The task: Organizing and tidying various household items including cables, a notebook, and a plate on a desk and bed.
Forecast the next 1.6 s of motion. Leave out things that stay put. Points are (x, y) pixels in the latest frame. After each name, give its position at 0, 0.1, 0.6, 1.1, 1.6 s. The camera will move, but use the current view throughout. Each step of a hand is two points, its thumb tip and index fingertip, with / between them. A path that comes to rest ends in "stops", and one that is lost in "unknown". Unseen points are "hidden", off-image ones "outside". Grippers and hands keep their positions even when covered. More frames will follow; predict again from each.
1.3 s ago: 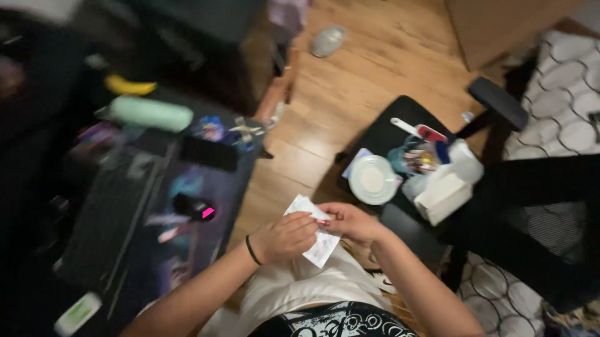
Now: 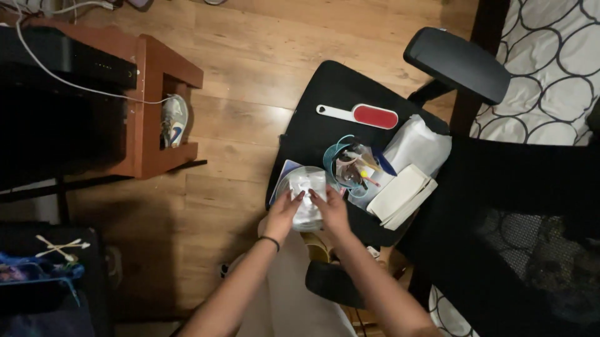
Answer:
small white foil packet: (307, 195) (303, 186) (315, 144) (324, 148) (324, 148)
left hand: (297, 198)/(298, 190) (299, 185)/(300, 178) (308, 139)/(309, 130) (303, 164)/(288, 141) (243, 300)/(244, 294)
right hand: (310, 198)/(309, 186) (309, 188)/(308, 181) (332, 207)/(322, 203) (337, 217)/(330, 212) (284, 249)/(277, 244)

